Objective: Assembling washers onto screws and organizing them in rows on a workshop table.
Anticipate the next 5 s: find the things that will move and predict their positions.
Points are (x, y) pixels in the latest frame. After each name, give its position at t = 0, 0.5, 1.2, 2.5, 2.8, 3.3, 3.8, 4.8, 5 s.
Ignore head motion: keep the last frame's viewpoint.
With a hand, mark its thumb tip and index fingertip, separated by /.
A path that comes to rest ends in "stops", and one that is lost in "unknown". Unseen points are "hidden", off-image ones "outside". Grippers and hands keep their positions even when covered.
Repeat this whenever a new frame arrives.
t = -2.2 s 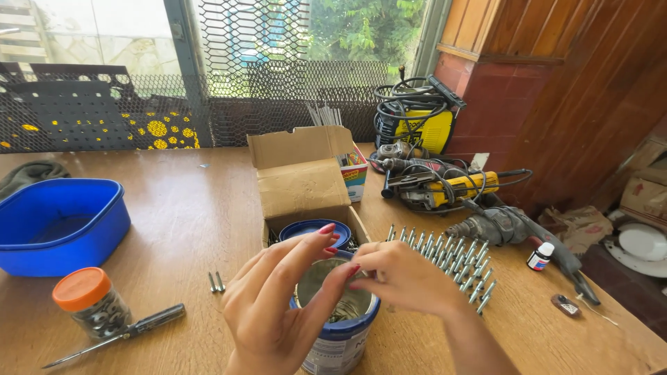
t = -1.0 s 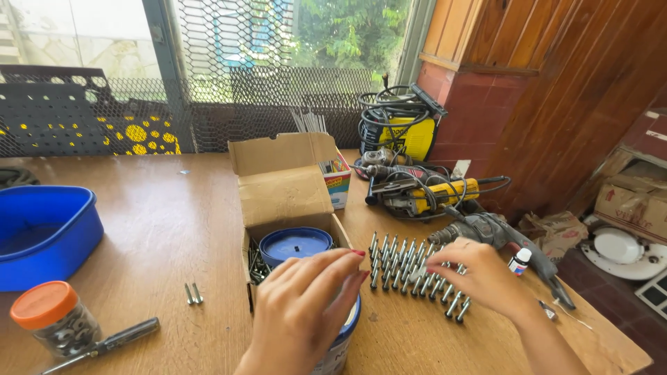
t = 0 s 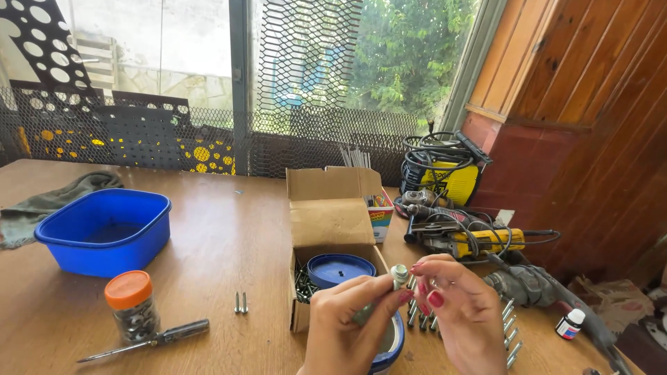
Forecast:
silver screw with washer: (399, 277) (420, 293) (418, 315) (412, 302) (412, 301) (415, 277) (409, 276) hidden hidden
left hand: (410, 294)/(408, 287) (427, 312)/(430, 317) (422, 327)/(430, 346) (396, 289)/(404, 275) (403, 288)/(406, 278) (420, 302)/(419, 298) (412, 295)/(412, 287) (376, 268)/(379, 263) (386, 276)/(389, 271)
right hand: (431, 295)/(416, 271) (422, 299)/(403, 292) (426, 313)/(413, 304) (406, 302)/(406, 291) (407, 304)/(409, 290) (412, 283)/(404, 275) (407, 283)/(398, 275) (355, 331)/(357, 321) (366, 321)/(367, 315)

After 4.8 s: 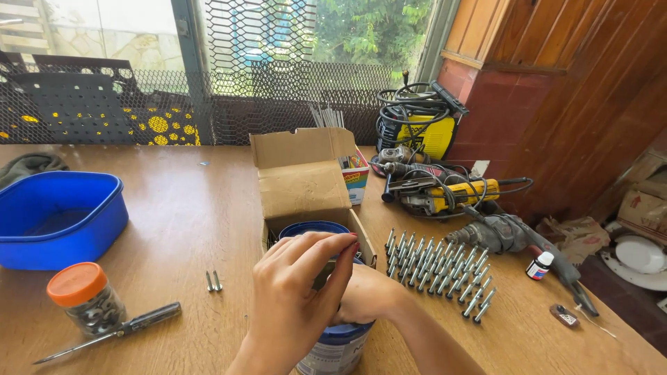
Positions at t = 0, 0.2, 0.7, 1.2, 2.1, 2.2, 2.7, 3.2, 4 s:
silver screw with washer: (471, 305) (471, 305) (471, 305) (480, 314) (353, 257) (352, 250) (404, 268) (428, 298) (430, 293)
left hand: (350, 247)/(353, 243) (362, 257)/(365, 251) (392, 287)/(394, 282) (395, 296)/(398, 286) (369, 264)/(380, 248) (366, 259)/(374, 249) (411, 290)/(413, 286) (430, 312)/(434, 312) (443, 328)/(438, 309)
right hand: (336, 308)/(338, 297) (347, 298)/(347, 290) (474, 301)/(469, 289) (485, 309)/(481, 310) (392, 263)/(396, 255) (374, 272)/(373, 261) (416, 275)/(407, 253) (435, 287)/(410, 281) (439, 280)/(418, 274)

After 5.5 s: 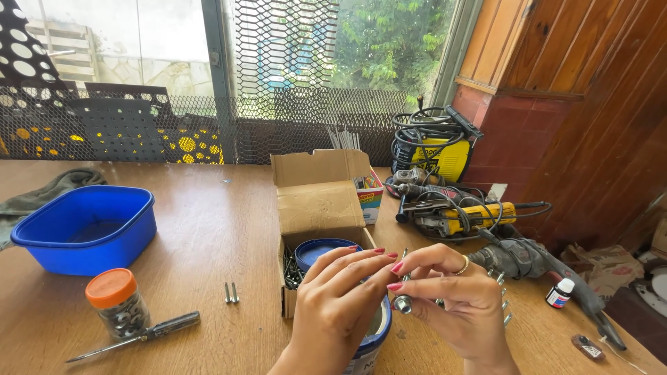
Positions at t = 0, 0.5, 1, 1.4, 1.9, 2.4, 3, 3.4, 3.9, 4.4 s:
silver screw with washer: (402, 297) (370, 277) hidden hidden hidden hidden hidden hidden hidden hidden
silver screw with washer: (494, 334) (494, 334) (494, 334) (494, 334) (494, 334) (500, 335) (402, 302) (378, 279) (415, 287) (409, 318)
left hand: (386, 282)/(402, 270) (346, 268)/(371, 252) (367, 286)/(387, 275) (364, 293)/(389, 274) (379, 304)/(406, 292) (395, 306)/(413, 289) (401, 307)/(402, 282) (380, 281)/(382, 273) (405, 291)/(407, 278) (394, 304)/(406, 293)
right hand: (401, 302)/(397, 290) (368, 284)/(365, 277) (346, 291)/(359, 295) (376, 291)/(392, 296) (505, 320)/(507, 315) (493, 337)/(492, 338) (427, 289)/(429, 277) (379, 298)/(378, 292) (405, 303)/(407, 274) (398, 333)/(413, 307)

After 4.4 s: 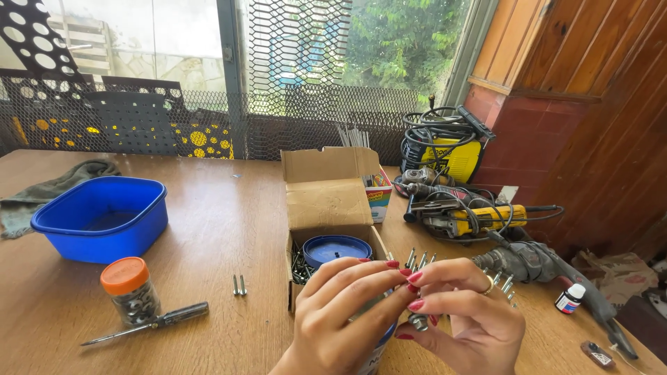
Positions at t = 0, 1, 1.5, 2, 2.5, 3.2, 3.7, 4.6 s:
silver screw with washer: (418, 316) (419, 313) (415, 319) (399, 325) (421, 330) (407, 306) (383, 270) hidden
left hand: (401, 303)/(413, 293) (401, 307)/(412, 290) (402, 315)/(409, 298) (400, 303)/(409, 292) (414, 309)/(415, 299) (427, 317)/(415, 311) (371, 282)/(369, 258) (384, 294)/(386, 265)
right hand: (403, 333)/(419, 308) (404, 340)/(426, 283) (405, 321)/(426, 295) (407, 312)/(416, 296) (419, 316)/(421, 297) (419, 294)/(417, 296) (379, 281)/(380, 276) (370, 285)/(374, 282)

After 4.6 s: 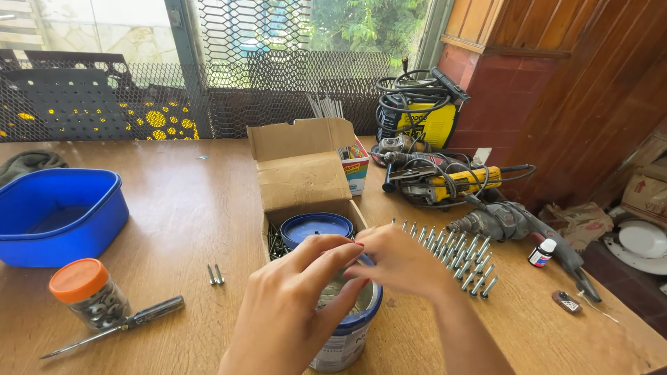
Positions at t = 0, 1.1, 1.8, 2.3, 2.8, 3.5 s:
silver screw with washer: hidden (390, 265) (391, 226) (345, 240) (397, 253) (404, 265)
left hand: (364, 279)/(365, 247) (372, 284)/(366, 259) (393, 282)/(378, 239) (359, 257)/(357, 241) (396, 272)/(392, 267) (404, 277)/(390, 275)
right hand: (350, 265)/(354, 262) (394, 264)/(393, 254) (429, 223)/(428, 217) (372, 261)/(365, 260) (397, 271)/(388, 253) (408, 279)/(392, 266)

